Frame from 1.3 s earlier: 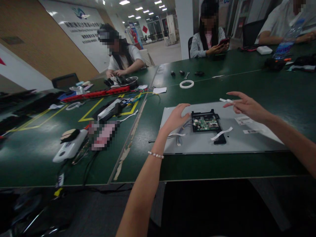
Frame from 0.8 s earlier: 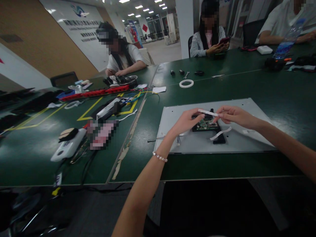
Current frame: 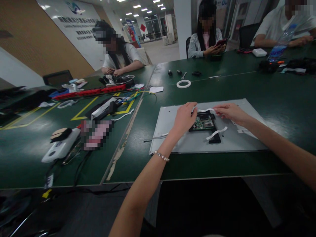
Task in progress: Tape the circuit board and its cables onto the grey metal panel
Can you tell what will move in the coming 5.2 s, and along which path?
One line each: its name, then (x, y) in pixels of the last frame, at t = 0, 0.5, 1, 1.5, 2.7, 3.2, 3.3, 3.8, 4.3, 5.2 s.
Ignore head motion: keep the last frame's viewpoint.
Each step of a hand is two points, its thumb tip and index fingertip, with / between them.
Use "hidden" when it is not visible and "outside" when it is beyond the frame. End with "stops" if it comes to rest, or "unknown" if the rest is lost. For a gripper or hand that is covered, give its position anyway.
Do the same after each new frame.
left hand: (196, 108)/(199, 105) (205, 114)/(207, 113) (205, 115)/(207, 114) (206, 114)/(207, 113) (209, 121)/(208, 126) (213, 129)/(219, 130) (212, 132)/(221, 133) (211, 135)/(222, 135) (208, 136)/(219, 127) (207, 141)/(212, 134)
right hand: (214, 110)/(212, 110) (212, 112)/(211, 110) (216, 115)/(215, 112) (221, 117)/(225, 115) (224, 128)/(224, 127) (223, 128)/(222, 126) (224, 129)/(223, 127) (219, 131)/(221, 129) (223, 130)/(227, 131) (224, 130)/(226, 130)

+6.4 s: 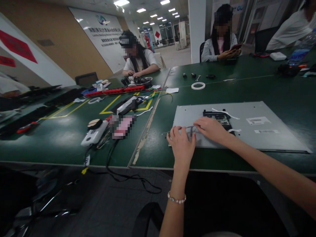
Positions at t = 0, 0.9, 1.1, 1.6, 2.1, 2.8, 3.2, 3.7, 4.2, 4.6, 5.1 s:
white tape strip: (187, 128) (190, 120) (191, 119) (190, 124) (187, 125) (187, 126) (187, 126) (188, 126) (187, 127) (190, 128) (190, 129)
left hand: (192, 134)/(187, 130) (178, 138)/(180, 134) (193, 138)/(191, 128) (183, 131)/(187, 125) (182, 131)/(188, 123) (181, 132)/(187, 126) (181, 131)/(190, 125) (181, 130)/(190, 125) (187, 131)/(187, 121) (187, 130)/(190, 125) (187, 131)/(189, 124)
right hand: (197, 127)/(195, 127) (204, 114)/(202, 114) (200, 122)/(198, 121) (196, 129)/(195, 128) (195, 131)/(192, 130) (195, 132)/(191, 130) (195, 133)/(191, 132) (195, 133)/(192, 132) (195, 134)/(192, 133) (192, 142)/(190, 135) (194, 150)/(191, 137)

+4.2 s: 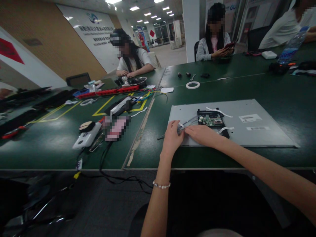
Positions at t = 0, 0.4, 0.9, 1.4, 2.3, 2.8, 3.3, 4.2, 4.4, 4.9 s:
white tape strip: (225, 128) (225, 128) (225, 128) (225, 128) (223, 128) (223, 131) (261, 115) hidden hidden (271, 122)
left hand: (181, 131)/(181, 121) (181, 131)/(185, 125) (181, 131)/(183, 124) (182, 131)/(183, 124) (180, 130)/(181, 124) (181, 132)/(181, 125) (183, 131)/(184, 123) (192, 136)/(192, 136) stops
right hand: (190, 134)/(187, 133) (186, 142)/(185, 135) (188, 150)/(185, 137) (192, 152)/(190, 143) (228, 124)/(227, 125) (231, 126)/(231, 129) (268, 118)/(268, 113) unknown

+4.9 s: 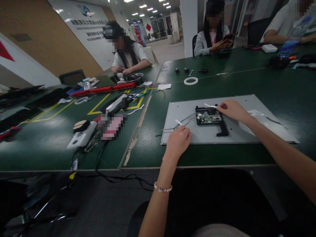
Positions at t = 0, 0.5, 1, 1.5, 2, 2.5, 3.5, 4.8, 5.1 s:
white tape strip: (214, 107) (214, 106) (217, 105) (229, 98) (238, 97) (244, 98) (255, 93) (278, 102) (244, 102)
white tape strip: (269, 118) (269, 118) (269, 118) (269, 118) (269, 118) (269, 118) (269, 118) (278, 115) (243, 111)
white tape strip: (180, 123) (179, 123) (179, 122) (166, 107) (170, 113) stops
left hand: (189, 133)/(189, 135) (188, 134)/(189, 134) (182, 129)/(184, 129) (165, 105)/(166, 105) (169, 120)/(171, 123) (172, 119)/(174, 115) (205, 126)/(202, 110) unknown
right hand: (217, 108)/(220, 110) (218, 108)/(222, 110) (220, 105)/(221, 107) (231, 99)/(231, 100) (242, 100)/(239, 97) (246, 103)/(243, 103) (256, 97)/(252, 92) (277, 108)/(277, 108) (248, 107)/(247, 107)

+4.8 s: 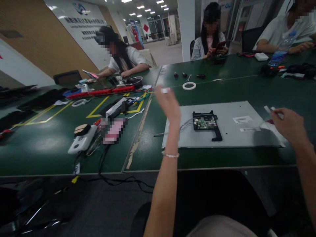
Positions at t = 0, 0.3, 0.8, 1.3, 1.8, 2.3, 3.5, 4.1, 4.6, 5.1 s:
white tape strip: (268, 111) (239, 110) (218, 104) (219, 105) (219, 105) (220, 105) (212, 104) (217, 104) stops
white tape strip: (267, 122) (238, 118) (230, 114) (224, 111) (217, 108) (218, 108) (211, 111) stops
white tape strip: (170, 119) (170, 119) (168, 118) (173, 118) (184, 129) (186, 129) (182, 126) stops
right hand: (268, 115)/(268, 114) (242, 114)/(242, 113) (221, 105)/(220, 106) (221, 107)/(221, 108) (220, 108)/(220, 110) (221, 109)/(221, 109) (215, 111)/(214, 111) (217, 107)/(216, 108) (215, 111)/(216, 111) (215, 110)/(217, 110)

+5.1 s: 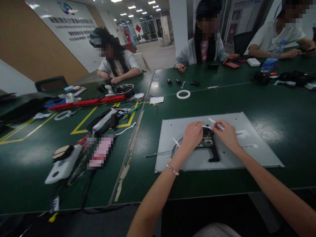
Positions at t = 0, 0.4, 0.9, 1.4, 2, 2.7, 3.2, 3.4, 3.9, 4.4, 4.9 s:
white tape strip: (214, 122) (214, 122) (216, 124) (221, 132) (220, 152) (216, 153) (220, 154) (218, 155) stops
left hand: (200, 128)/(205, 124) (205, 131)/(207, 128) (205, 131)/(207, 127) (204, 129)/(205, 120) (207, 154)/(211, 154) (203, 157)/(202, 156) (217, 166)/(217, 155) (218, 167)/(216, 155) (218, 170)/(215, 156) stops
right hand: (213, 127)/(214, 126) (214, 129)/(213, 128) (216, 132)/(218, 131) (226, 141)/(223, 139) (223, 150)/(221, 146) (226, 148)/(230, 139) (230, 152)/(223, 145) (224, 161)/(219, 149) (221, 168)/(219, 151) (224, 172)/(220, 151) (230, 172)/(221, 152)

